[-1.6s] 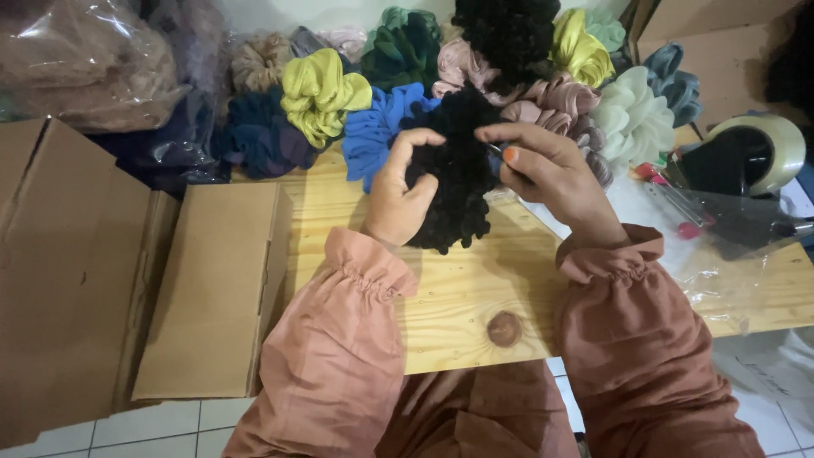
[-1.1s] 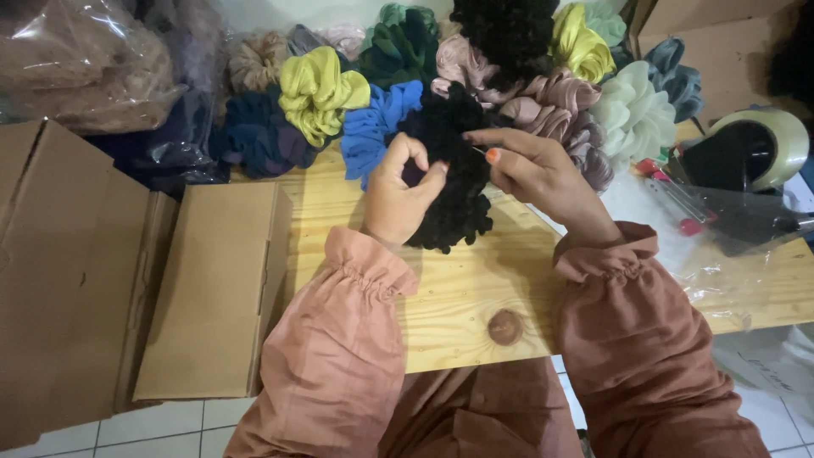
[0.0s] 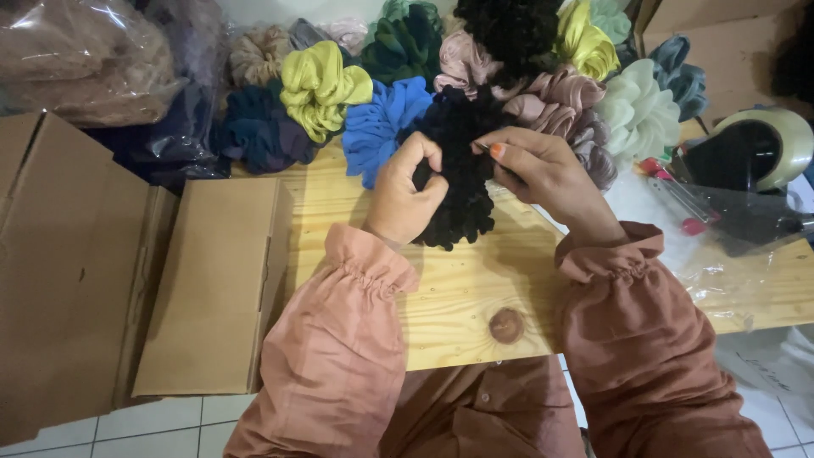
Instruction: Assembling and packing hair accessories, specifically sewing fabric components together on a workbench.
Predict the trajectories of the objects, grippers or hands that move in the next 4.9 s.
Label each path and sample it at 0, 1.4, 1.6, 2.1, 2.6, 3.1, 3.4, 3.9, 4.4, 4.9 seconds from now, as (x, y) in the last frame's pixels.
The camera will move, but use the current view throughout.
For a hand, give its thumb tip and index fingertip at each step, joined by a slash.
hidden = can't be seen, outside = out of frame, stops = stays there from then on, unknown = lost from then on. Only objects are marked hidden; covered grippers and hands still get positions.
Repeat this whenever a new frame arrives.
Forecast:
small metal thread snips: (495, 155) (494, 156) (495, 154) (507, 148) (511, 157) (489, 160) (495, 161) (495, 181) (484, 191) (491, 171)
left hand: (437, 176)/(435, 166) (453, 169)/(453, 149) (449, 166)/(450, 142) (437, 152)/(426, 151) (430, 151)/(404, 155) (439, 159)/(419, 161) (414, 150)/(398, 155) (422, 151)/(405, 154) (443, 148)/(406, 154) (432, 149)/(402, 150)
right hand: (498, 146)/(474, 145) (500, 149)/(476, 142) (497, 147)/(474, 142) (508, 140)/(481, 123) (508, 149)/(481, 140) (492, 155)/(474, 159) (500, 158)/(474, 145) (499, 173)/(470, 153) (487, 191)/(454, 159) (494, 167)/(467, 158)

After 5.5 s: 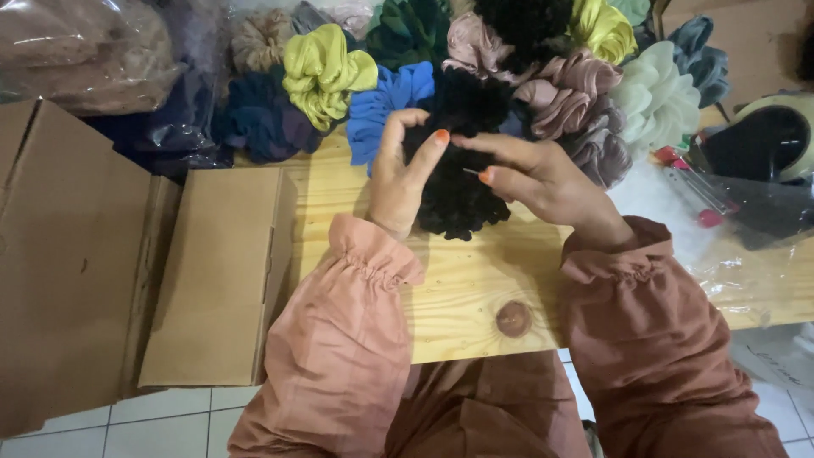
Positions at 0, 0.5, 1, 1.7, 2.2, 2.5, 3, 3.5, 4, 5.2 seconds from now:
small metal thread snips: (483, 176) (496, 133) (488, 140) (494, 133) (488, 133) (479, 144) (505, 135) (494, 142) (492, 133) (505, 132)
left hand: (441, 138)/(425, 116) (445, 136)/(427, 118) (428, 128)/(418, 113) (420, 146)/(420, 118) (420, 144)/(420, 126) (430, 118)/(418, 136) (445, 140)/(429, 105) (424, 120)/(436, 137) (461, 156)/(440, 132) (427, 148)/(429, 115)
right hand: (488, 176)/(467, 144) (500, 129)/(469, 116) (492, 136)/(462, 119) (497, 129)/(465, 118) (491, 128)/(465, 123) (485, 141)/(459, 136) (507, 138)/(472, 117) (497, 138)/(469, 136) (491, 124)/(464, 130) (506, 123)/(477, 115)

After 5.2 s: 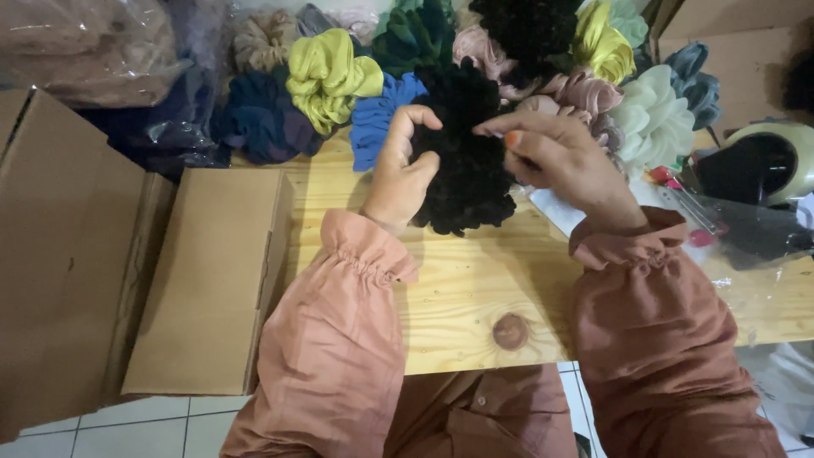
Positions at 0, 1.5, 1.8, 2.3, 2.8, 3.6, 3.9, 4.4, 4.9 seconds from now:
black ruffled scrunchie: (463, 150) (464, 162) (464, 159) (466, 162) (462, 166) (467, 165) (468, 163) (474, 163) (473, 158)
small metal thread snips: (511, 145) (495, 152) (499, 146) (504, 151) (515, 143) (520, 147) (508, 146) (507, 113) (498, 128)
left hand: (430, 157)/(435, 124) (452, 151)/(429, 132) (447, 152)/(432, 125) (459, 152)/(446, 145) (445, 151)/(432, 136) (458, 150)/(439, 144) (461, 154)/(436, 130) (462, 165)/(485, 138) (457, 161)/(463, 113)
right hand: (513, 136)/(484, 127) (496, 148)/(473, 147) (501, 142)/(480, 141) (503, 143)/(476, 138) (514, 129)/(485, 131) (521, 141)/(487, 133) (510, 142)/(483, 131) (502, 95)/(486, 120) (502, 120)/(477, 125)

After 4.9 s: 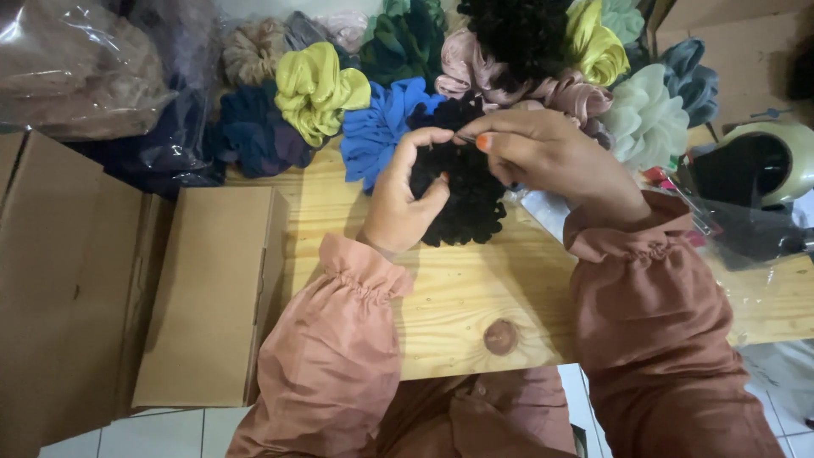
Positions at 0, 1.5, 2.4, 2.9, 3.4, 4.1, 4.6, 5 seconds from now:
small metal thread snips: (482, 144) (504, 174) (498, 158) (494, 158) (485, 164) (514, 156) (486, 169) (505, 161)
left hand: (444, 175)/(447, 129) (431, 181)/(446, 137) (443, 180)/(430, 172) (432, 166)/(409, 115) (432, 156)/(411, 162) (435, 170)/(414, 140) (440, 177)/(432, 146) (428, 169)/(415, 139)
right hand: (485, 137)/(461, 141) (508, 172)/(474, 165) (502, 155)/(474, 150) (498, 157)/(474, 149) (489, 160)/(469, 154) (515, 151)/(488, 136) (489, 167)/(463, 156) (505, 160)/(479, 156)

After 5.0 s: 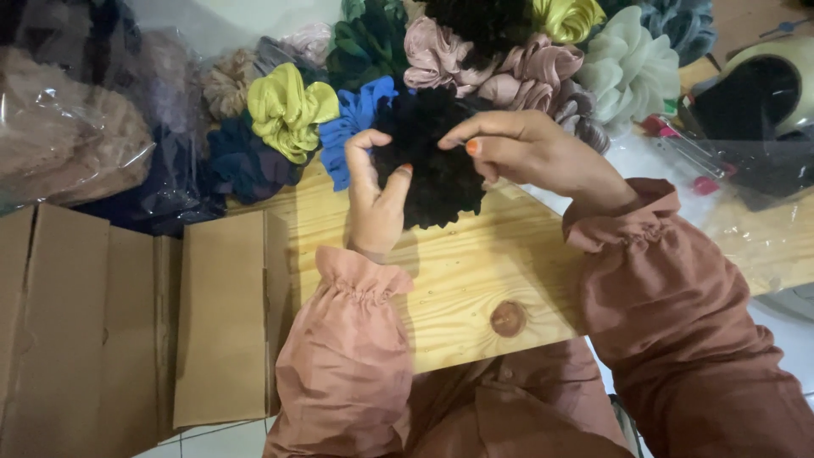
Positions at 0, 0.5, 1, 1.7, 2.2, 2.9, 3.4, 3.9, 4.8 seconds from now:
left hand: (404, 167)/(384, 141) (405, 165)/(388, 125) (398, 154)/(383, 152) (411, 162)/(399, 162) (419, 168)/(403, 152) (415, 169)/(409, 162) (403, 148)/(397, 143) (394, 159)/(366, 117) (405, 161)/(390, 136)
right hand: (469, 147)/(444, 147) (468, 151)/(438, 134) (470, 156)/(436, 145) (488, 141)/(456, 142) (475, 155)/(447, 148) (474, 131)/(449, 134) (461, 150)/(440, 146) (479, 138)/(446, 110) (469, 156)/(435, 144)

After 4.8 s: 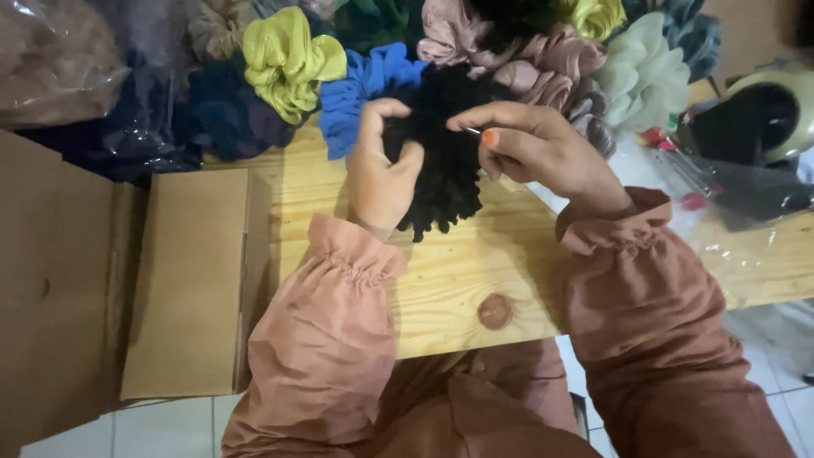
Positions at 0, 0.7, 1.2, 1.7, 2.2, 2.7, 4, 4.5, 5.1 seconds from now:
small metal thread snips: (486, 136) (506, 126) (483, 133) (483, 126) (504, 108) (506, 104) (478, 134) (498, 114) (492, 114)
left hand: (413, 134)/(402, 105) (435, 146)/(422, 126) (443, 158)/(436, 134) (430, 146)/(420, 127) (444, 139)/(429, 139) (444, 152)/(454, 113) (431, 137)/(411, 128) (435, 138)/(417, 107) (414, 139)/(406, 100)
right hand: (488, 136)/(453, 119) (504, 120)/(471, 108) (489, 127)/(461, 122) (488, 120)/(465, 114) (482, 118)/(488, 119) (492, 114)/(464, 105) (482, 131)/(458, 121) (502, 107)/(474, 92) (494, 107)/(465, 97)

